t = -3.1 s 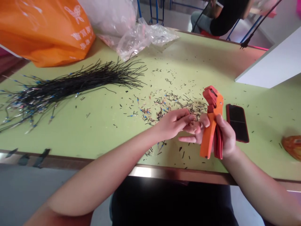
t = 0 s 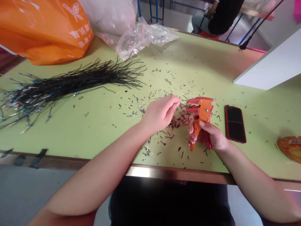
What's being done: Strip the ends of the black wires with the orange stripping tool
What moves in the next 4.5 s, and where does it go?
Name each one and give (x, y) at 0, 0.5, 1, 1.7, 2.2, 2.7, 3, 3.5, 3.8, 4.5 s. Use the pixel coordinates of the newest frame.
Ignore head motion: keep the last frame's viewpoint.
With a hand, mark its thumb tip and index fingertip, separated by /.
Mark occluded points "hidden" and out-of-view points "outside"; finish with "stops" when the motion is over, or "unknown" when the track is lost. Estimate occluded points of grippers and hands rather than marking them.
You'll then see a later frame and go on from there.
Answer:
orange and red wire stripper: (203, 119) (201, 119) (202, 119) (221, 111) (209, 114) (219, 113) (211, 114) (212, 113) (210, 113) (225, 119)
single black wire: (181, 104) (182, 105) (181, 105) (170, 89) (186, 106) (185, 105) (192, 118) (192, 117) (190, 114) (189, 112)
left hand: (175, 103)/(178, 106) (175, 104)/(178, 108) (172, 104)/(175, 108) (162, 87)/(161, 94) (178, 109)/(179, 112) (178, 109)/(179, 113) (185, 119)/(186, 122) (185, 119)/(185, 124) (183, 117)/(184, 121) (181, 114)/(184, 118)
right hand: (200, 121)/(193, 132) (195, 123)/(191, 134) (196, 121)/(195, 135) (233, 108)/(214, 119) (209, 119)/(193, 123) (217, 117)/(198, 119) (210, 117)/(194, 119) (213, 117)/(193, 118) (194, 121)/(190, 110) (198, 126)/(196, 107)

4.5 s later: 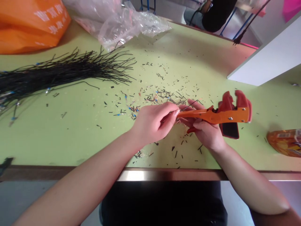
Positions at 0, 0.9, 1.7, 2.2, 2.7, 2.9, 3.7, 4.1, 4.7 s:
orange and red wire stripper: (220, 116) (209, 112) (209, 111) (212, 106) (203, 116) (200, 118) (202, 118) (201, 116) (230, 107)
single black wire: (183, 109) (185, 115) (188, 119) (188, 122) (175, 99) (175, 103) (176, 103) (176, 103) (149, 75)
left hand: (174, 112)/(177, 116) (178, 117)/(179, 122) (180, 121)/(181, 126) (179, 120)/(180, 126) (170, 99)/(170, 104) (172, 102)/(171, 107) (171, 102)/(170, 107) (172, 101)/(170, 109) (143, 73)/(144, 87)
right hand: (193, 124)/(190, 103) (195, 117)/(188, 120) (196, 113)/(195, 128) (199, 105)/(200, 120) (203, 119)/(190, 132) (202, 123)/(188, 135) (194, 121)/(193, 136) (192, 116)/(192, 134) (234, 100)/(219, 111)

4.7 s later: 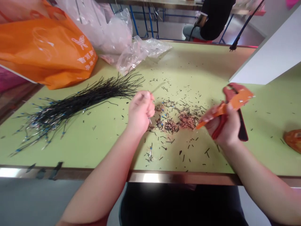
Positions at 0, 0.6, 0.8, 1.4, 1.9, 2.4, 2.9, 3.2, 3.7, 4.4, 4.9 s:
orange and red wire stripper: (228, 109) (206, 118) (205, 118) (206, 117) (206, 114) (197, 124) (199, 124) (200, 126) (198, 127) (209, 113) (202, 119)
single black wire: (153, 91) (188, 122) (190, 125) (193, 130) (192, 127) (181, 113) (180, 113) (180, 113) (180, 113) (168, 104) (180, 110)
left hand: (149, 90)/(151, 100) (181, 124)/(182, 128) (183, 127)/(183, 131) (186, 131)/(186, 135) (184, 127)/(185, 131) (179, 112)/(177, 119) (178, 112)/(176, 118) (179, 111)/(176, 119) (179, 111)/(175, 116) (166, 99)/(164, 108) (179, 111)/(175, 118)
right hand: (230, 102)/(219, 114) (208, 117)/(190, 127) (207, 118)/(191, 127) (206, 114)/(195, 131) (208, 110)/(199, 130) (206, 120)/(189, 141) (197, 122)/(194, 143) (196, 125)/(194, 146) (196, 128)/(192, 147) (212, 109)/(202, 122) (205, 121)/(193, 135)

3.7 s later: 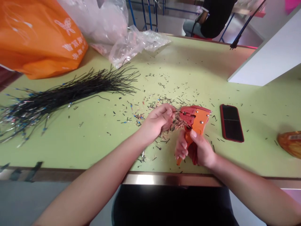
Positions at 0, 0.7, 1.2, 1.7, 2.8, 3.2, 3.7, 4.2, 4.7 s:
orange and red wire stripper: (195, 128) (207, 114) (199, 120) (200, 121) (199, 124) (244, 110) (196, 124) stops
single black wire: (176, 112) (164, 102) (177, 109) (175, 105) (177, 110) (135, 76) (171, 103) (177, 110) (179, 114)
left hand: (176, 110)/(171, 115) (162, 96)/(160, 105) (175, 110)/(172, 117) (171, 106)/(168, 114) (174, 110)/(172, 118) (142, 88)/(140, 104) (168, 104)/(165, 112) (175, 110)/(171, 118) (178, 113)/(173, 120)
right hand: (194, 129)/(188, 148) (211, 109)/(199, 122) (203, 122)/(189, 135) (204, 120)/(191, 134) (194, 120)/(193, 139) (230, 100)/(220, 122) (201, 122)/(187, 137) (203, 126)/(189, 139) (191, 127)/(187, 140)

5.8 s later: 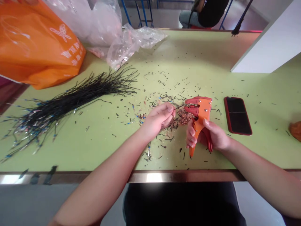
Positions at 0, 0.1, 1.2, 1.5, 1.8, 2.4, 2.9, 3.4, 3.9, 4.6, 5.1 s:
orange and red wire stripper: (201, 121) (202, 120) (200, 127) (200, 125) (197, 126) (199, 126) (192, 125) (192, 127) (186, 126) (194, 120) (195, 120)
single black wire: (179, 107) (179, 108) (181, 114) (182, 111) (179, 112) (179, 113) (178, 112) (184, 116) (179, 111) (173, 102) (174, 105)
left hand: (176, 107)/(173, 117) (177, 108)/(173, 117) (179, 108)/(174, 123) (180, 106)/(175, 122) (177, 105)/(172, 120) (178, 106)/(173, 122) (175, 105)/(172, 120) (187, 116)/(186, 119) (180, 111)/(176, 117) (165, 97)/(167, 109) (170, 102)/(172, 111)
right hand: (203, 119)/(194, 135) (201, 118)/(194, 136) (193, 128)/(195, 146) (197, 126)/(196, 144) (194, 129)/(189, 143) (194, 123)/(194, 143) (191, 129)/(184, 139) (190, 134)/(179, 139) (187, 151)/(172, 143) (190, 145)/(182, 141) (198, 150)/(185, 138)

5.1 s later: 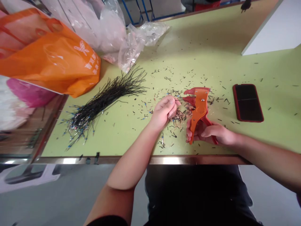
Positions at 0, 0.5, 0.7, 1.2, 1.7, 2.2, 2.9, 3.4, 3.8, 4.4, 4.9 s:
orange and red wire stripper: (200, 111) (200, 113) (201, 112) (205, 112) (203, 110) (202, 108) (202, 111) (209, 110) (245, 100) (205, 108) (200, 111)
single black wire: (179, 100) (181, 100) (182, 102) (181, 102) (153, 81) (174, 96) (178, 102) (181, 102) (180, 101) (178, 100) (181, 100)
left hand: (175, 97)/(179, 105) (177, 98)/(179, 105) (178, 100)/(179, 107) (175, 101)/(177, 109) (146, 83)/(152, 97) (169, 97)/(170, 106) (172, 100)/(174, 109) (174, 102)/(176, 112) (156, 98)/(158, 113) (173, 101)/(168, 112) (177, 101)/(180, 107)
right hand: (204, 137)/(192, 128) (200, 131)/(196, 133) (197, 124)/(200, 133) (205, 126)/(204, 137) unknown

